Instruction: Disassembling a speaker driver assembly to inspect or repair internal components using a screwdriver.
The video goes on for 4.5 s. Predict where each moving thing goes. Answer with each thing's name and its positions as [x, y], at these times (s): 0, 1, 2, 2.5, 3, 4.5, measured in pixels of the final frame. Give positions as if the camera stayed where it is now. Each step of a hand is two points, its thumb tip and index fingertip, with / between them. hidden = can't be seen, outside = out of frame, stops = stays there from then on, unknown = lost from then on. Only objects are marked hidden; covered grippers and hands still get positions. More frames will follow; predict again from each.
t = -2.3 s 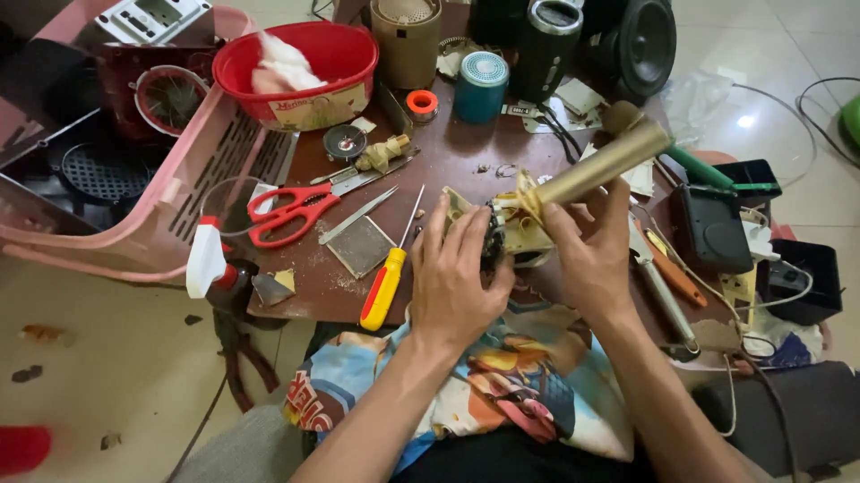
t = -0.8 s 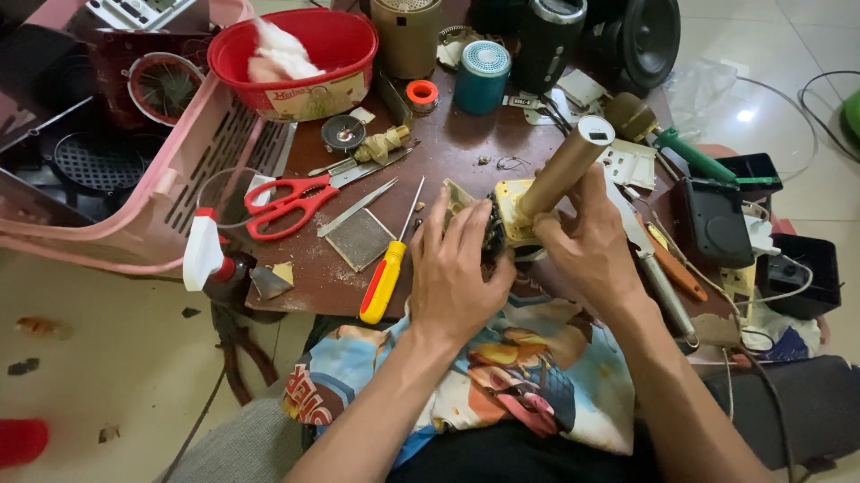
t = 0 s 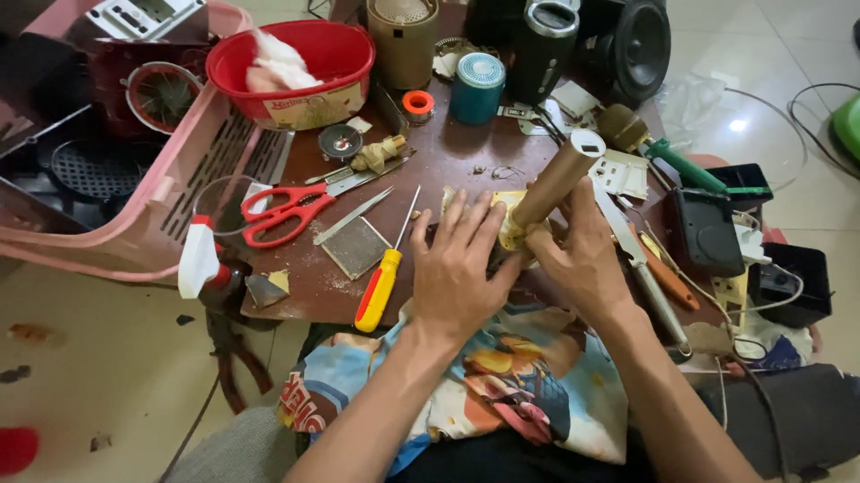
right hand: [532, 233]/[548, 187] [515, 252]/[544, 196] [512, 255]/[546, 198] [512, 253]/[546, 198] [502, 253]/[557, 212] [534, 235]/[539, 199]

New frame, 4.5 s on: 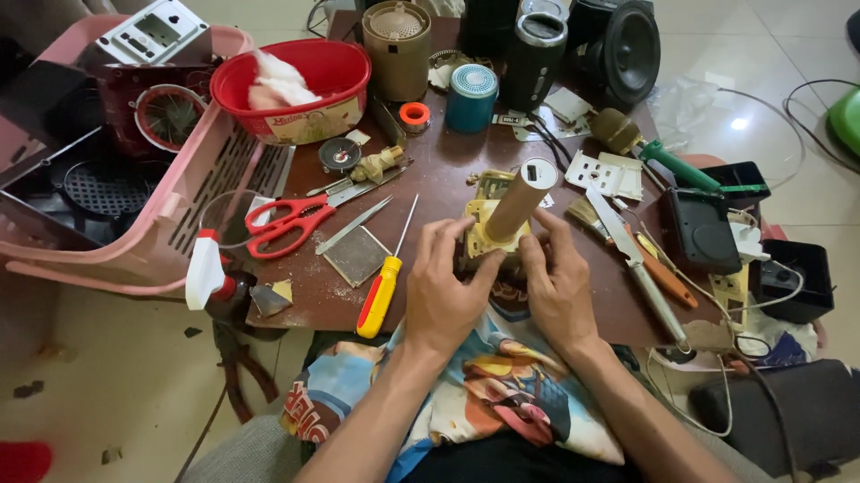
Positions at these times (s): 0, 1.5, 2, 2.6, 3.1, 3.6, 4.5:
left hand: [507, 252]/[478, 216] [512, 259]/[473, 203] [504, 250]/[476, 200] [500, 248]/[484, 201] [479, 232]/[480, 203] [488, 236]/[479, 206] [487, 241]/[450, 218]
right hand: [526, 240]/[530, 204] [520, 249]/[533, 206] [521, 254]/[535, 206] [519, 247]/[528, 206] [532, 237]/[530, 212] [527, 231]/[531, 208] [526, 228]/[527, 235]

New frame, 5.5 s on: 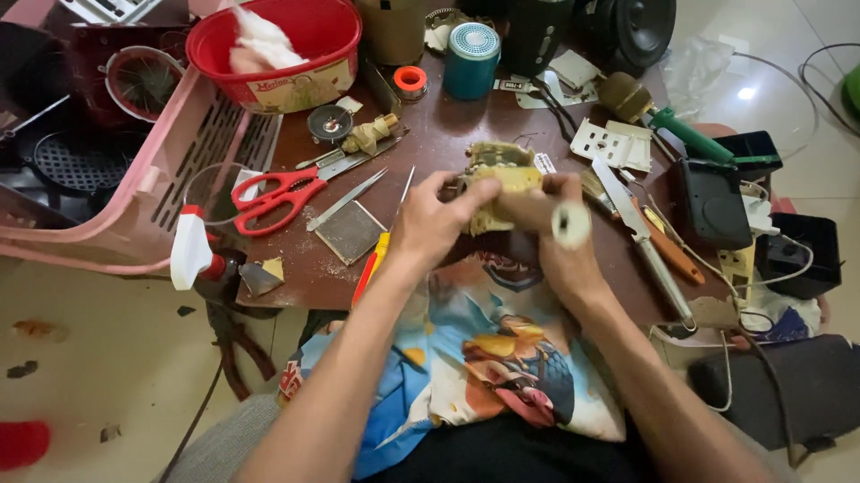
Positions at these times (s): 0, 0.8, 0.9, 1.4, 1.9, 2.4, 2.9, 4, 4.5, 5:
right hand: [533, 190]/[540, 182] [519, 198]/[507, 192] [518, 197]/[506, 191] [506, 200]/[506, 177] [508, 190]/[496, 184] [520, 182]/[505, 185] [544, 181]/[520, 198] [526, 182]/[514, 187] [538, 181]/[512, 190] [518, 206]/[517, 189]

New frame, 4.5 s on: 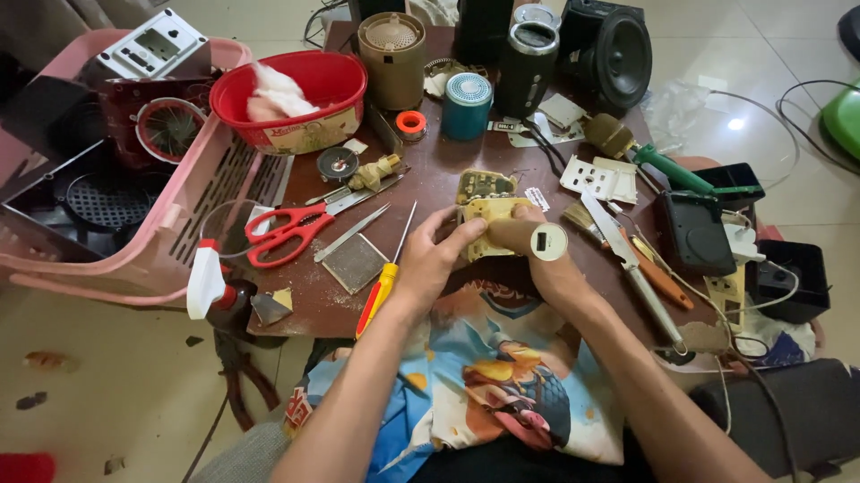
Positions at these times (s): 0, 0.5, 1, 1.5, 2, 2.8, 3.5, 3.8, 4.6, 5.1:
gold karaoke microphone speaker assembly: [496, 225] [493, 229] [494, 228] [494, 227] [494, 230] [496, 227] [484, 216] [485, 208] [506, 211] [500, 206]
left hand: [485, 221]/[459, 208] [483, 227]/[459, 210] [486, 228]/[462, 211] [487, 226]/[461, 211] [488, 222]/[462, 210] [497, 224]/[466, 212] [461, 209]/[466, 228] [460, 197]/[473, 224] [489, 232]/[487, 174] [508, 196]/[483, 195]
right hand: [523, 212]/[501, 220] [507, 234]/[506, 219] [524, 215]/[506, 223] [521, 215]/[502, 222] [503, 207]/[500, 206] [504, 214]/[505, 204] [524, 220]/[507, 213] [517, 214]/[503, 232] [536, 232]/[518, 225] [529, 248]/[515, 226]

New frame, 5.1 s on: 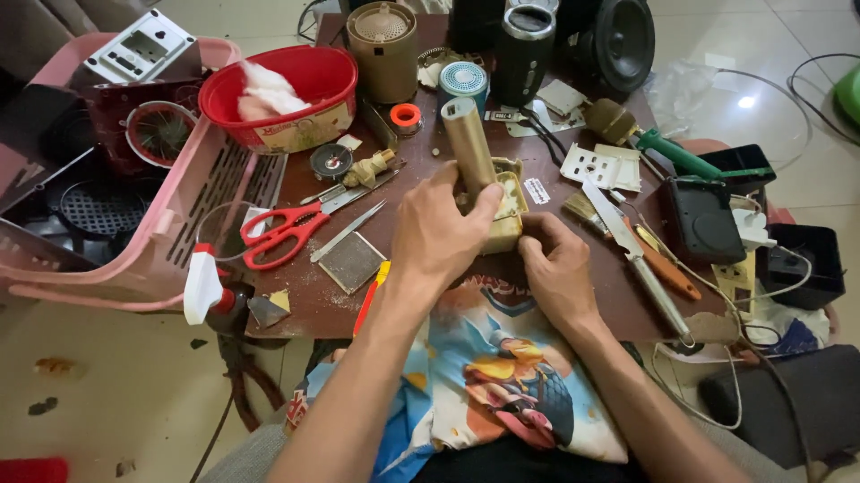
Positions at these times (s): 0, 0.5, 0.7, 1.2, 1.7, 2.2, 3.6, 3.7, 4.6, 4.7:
gold karaoke microphone speaker assembly: [494, 204] [499, 202] [501, 203] [500, 202] [499, 204] [487, 208] [512, 229] [512, 233] [519, 251] [513, 252]
left hand: [501, 194]/[476, 193] [507, 207]/[485, 178] [511, 208]/[488, 177] [510, 208]/[486, 176] [507, 212]/[485, 177] [502, 220]/[450, 178] [510, 244]/[525, 205] [501, 248]/[514, 203] [520, 289]/[500, 217] [516, 291]/[504, 222]
right hand: [527, 246]/[512, 223] [526, 248]/[512, 222] [527, 248]/[512, 222] [522, 244]/[509, 223] [521, 243]/[510, 223] [523, 224]/[520, 199] [506, 262]/[539, 216] [498, 271]/[547, 214] [564, 295]/[571, 243] [582, 278]/[572, 249]

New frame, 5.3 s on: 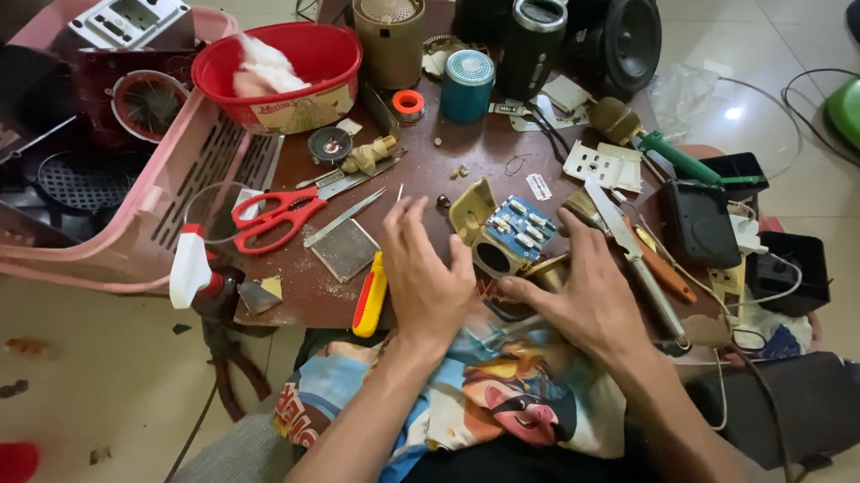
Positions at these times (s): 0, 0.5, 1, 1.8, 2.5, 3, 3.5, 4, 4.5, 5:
gold karaoke microphone speaker assembly: [515, 239] [520, 230] [522, 229] [524, 226] [494, 218] [495, 224] [497, 239] [478, 227] [478, 215] [470, 219]
left hand: [455, 240]/[429, 198] [476, 243]/[477, 230] [481, 251]/[488, 227] [495, 257]/[492, 231] [463, 212]/[433, 197] [460, 226]/[461, 198] [502, 249]/[465, 201] [475, 223]/[438, 218] [477, 204]/[441, 202] [465, 203]/[435, 209]
right hand: [501, 282]/[563, 211] [517, 267]/[556, 198] [520, 265]/[549, 198] [519, 259]/[530, 191] [485, 252]/[510, 185] [482, 256]/[506, 190] [484, 248]/[492, 193] [490, 267]/[517, 236] [505, 238]/[499, 249] [499, 232]/[493, 239]

